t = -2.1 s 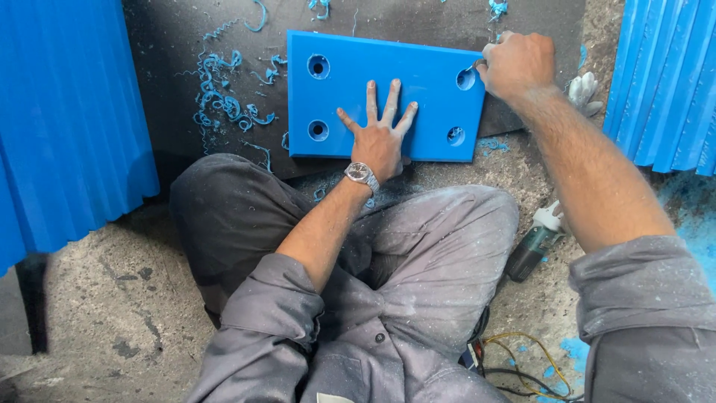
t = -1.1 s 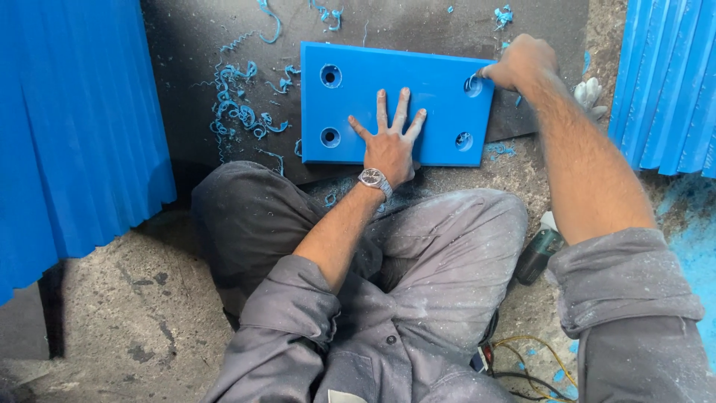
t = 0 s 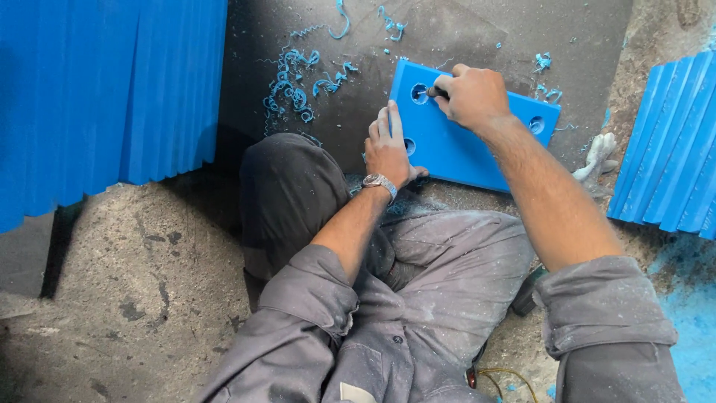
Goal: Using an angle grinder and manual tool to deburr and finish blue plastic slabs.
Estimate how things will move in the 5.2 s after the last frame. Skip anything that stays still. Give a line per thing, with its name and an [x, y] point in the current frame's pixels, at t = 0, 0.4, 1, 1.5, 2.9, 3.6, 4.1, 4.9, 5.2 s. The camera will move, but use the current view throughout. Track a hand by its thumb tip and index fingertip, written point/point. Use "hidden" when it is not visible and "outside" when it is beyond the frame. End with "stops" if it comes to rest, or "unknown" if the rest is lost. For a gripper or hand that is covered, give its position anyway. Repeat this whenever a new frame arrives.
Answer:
blue plastic slab with four holes: [470, 129] [473, 129] [469, 124] [466, 126] [477, 109] [479, 111] [479, 115] [499, 157] [497, 149]
small hand deburring tool: [435, 92] [444, 85] [451, 89] [456, 93] [425, 104] [433, 122] [439, 135] [524, 238] [583, 190]
left hand: [426, 173]/[389, 101] [427, 176]/[390, 101] [423, 176]/[387, 101] [427, 174]/[387, 103] [423, 157]/[387, 107] [416, 153]/[386, 107] [424, 161]/[387, 112] [421, 169]/[419, 160] [414, 154]/[413, 152]
right hand: [438, 97]/[440, 89] [440, 85]/[452, 86] [422, 90]/[433, 80] [438, 100]/[457, 91] [415, 124]/[424, 114] [408, 130]/[417, 129] [437, 143]/[446, 143] [576, 255]/[559, 257] [564, 255]/[569, 256]

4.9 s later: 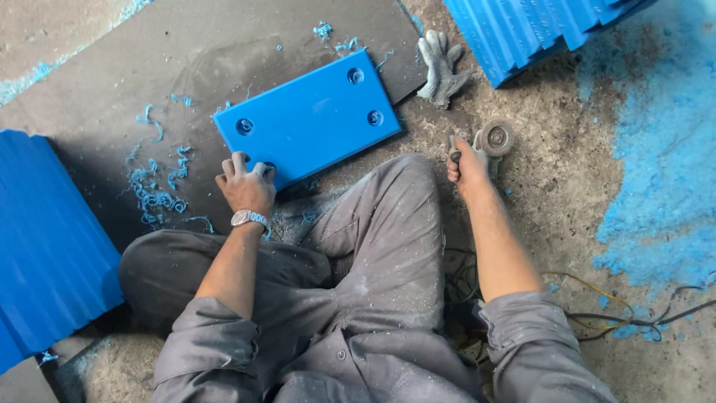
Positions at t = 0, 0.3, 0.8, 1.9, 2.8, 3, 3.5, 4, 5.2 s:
blue plastic slab with four holes: [310, 120] [312, 114] [303, 101] [303, 101] [255, 63] [276, 39] outside [338, 106] outside
small hand deburring tool: [454, 151] [462, 78] [462, 78] [462, 78] [462, 78] [462, 78] [462, 78] hidden hidden
left hand: [272, 174]/[265, 169] [262, 167]/[262, 166] [154, 122]/[155, 123] [192, 206]/[189, 199] [130, 63]/[135, 66] [124, 64]/[131, 71] [216, 94]/[234, 112] [206, 261]/[239, 245] outside
right hand: [460, 137]/[452, 149] [450, 145]/[459, 141] [441, 176]/[439, 171] [398, 147]/[403, 135] [329, 77]/[315, 45] [323, 47]/[337, 40] outside [537, 24]/outside outside

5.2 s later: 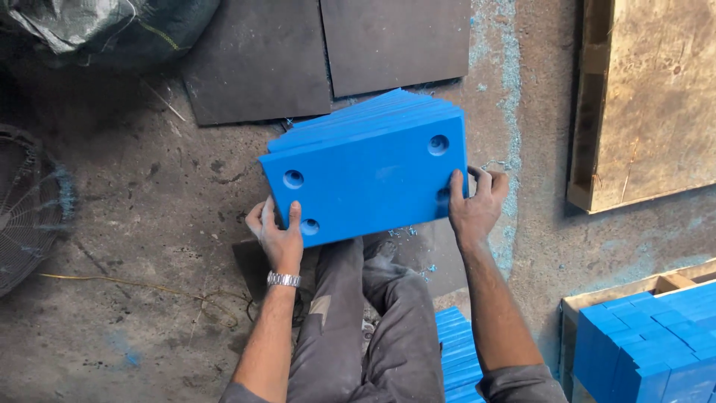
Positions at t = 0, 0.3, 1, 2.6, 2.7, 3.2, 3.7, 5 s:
blue plastic slab with four holes: [367, 185] [368, 180] [374, 194] [590, 229] [653, 195] outside outside outside
small stack of blue plastic slabs: hidden hidden [368, 179] [544, 221] [594, 192] outside outside outside
left hand: [297, 204]/[269, 193] [279, 184]/[276, 183] [276, 196]/[282, 192] [462, 197]/[463, 185] [517, 175]/[506, 162] outside outside outside
right hand: [455, 170]/[470, 171] [464, 145]/[455, 153] [466, 164]/[446, 168] [656, 242]/[614, 233] [701, 221]/[661, 208] outside outside outside

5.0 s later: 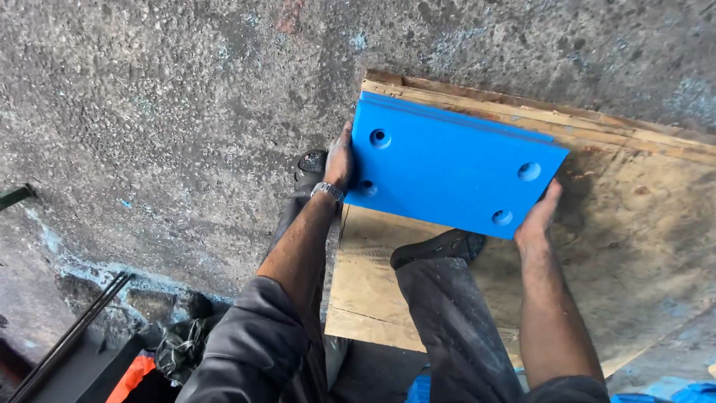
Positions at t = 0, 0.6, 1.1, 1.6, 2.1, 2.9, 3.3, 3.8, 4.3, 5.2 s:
blue plastic slab with four holes: [447, 170] [452, 146] [441, 144] [450, 156] [448, 153] [435, 145] [435, 136] [422, 119] [422, 102] [415, 95]
small stack of blue plastic slabs: [450, 161] [454, 137] [443, 137] [452, 149] [450, 147] [438, 138] [438, 129] [425, 112] [425, 95] [418, 88]
left hand: [344, 123]/[353, 131] [371, 104]/[368, 104] [364, 108]/[361, 110] [376, 117]/[369, 114] [376, 116]/[366, 111] [368, 108]/[355, 104] [373, 97]/[347, 75] [497, 106]/[483, 71] [494, 90]/[481, 50] [351, 20]/[331, 14]
right hand: [557, 176]/[530, 164] [550, 157]/[533, 156] [537, 154]/[524, 154] [535, 169]/[523, 171] [532, 168]/[517, 170] [513, 162]/[508, 169] [511, 163]/[503, 170] [504, 167]/[480, 165] [507, 149]/[486, 153] [461, 183]/[442, 181]

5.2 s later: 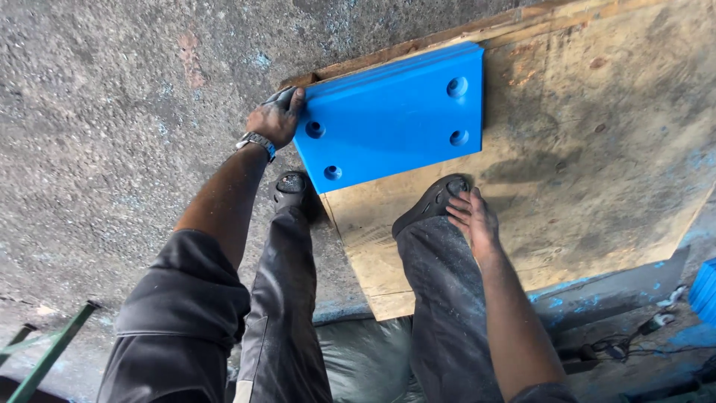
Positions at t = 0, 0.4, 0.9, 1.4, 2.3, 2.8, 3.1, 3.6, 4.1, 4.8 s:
blue plastic slab with four holes: [389, 123] outside stops
small stack of blue plastic slabs: [389, 115] outside stops
small stack of blue plastic slabs: hidden hidden hidden outside outside outside [488, 374] [491, 385] [496, 373] [526, 342]
left hand: [298, 88]/[290, 88] [265, 75]/[260, 76] outside [474, 65]/[468, 54] [507, 209]/[503, 201] [485, 303]/[490, 289] [495, 321]/[505, 296] [497, 318]/[500, 296] [494, 314]/[495, 284] [514, 280]/[509, 256]
right hand: [477, 189]/[462, 191] [467, 173]/[456, 176] [380, 186]/[369, 181] [346, 218]/[339, 211] [403, 252]/[399, 247] [416, 336]/[409, 326] [431, 357]/[427, 342] [421, 356]/[416, 342] [438, 364]/[437, 351] [428, 333]/[430, 320]

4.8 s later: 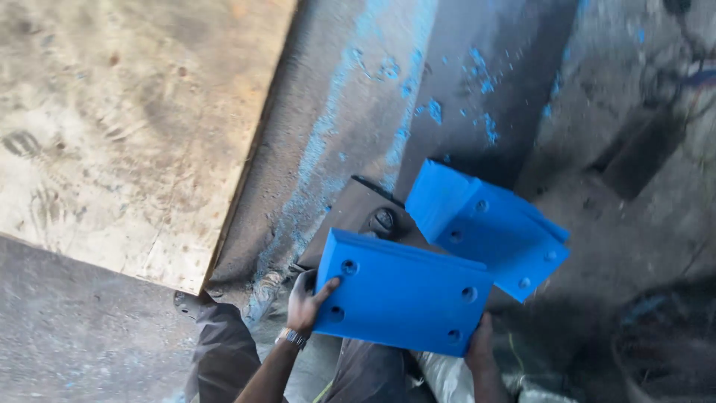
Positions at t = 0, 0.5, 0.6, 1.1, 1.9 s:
small stack of blue plastic slabs: [401, 296] [259, 369] outside outside outside
left hand: [335, 281]/[317, 272] outside outside outside outside
right hand: [483, 303]/[465, 296] [384, 240]/[380, 245] [310, 256]/[316, 259] [217, 355]/[234, 359] [202, 350]/[217, 353]

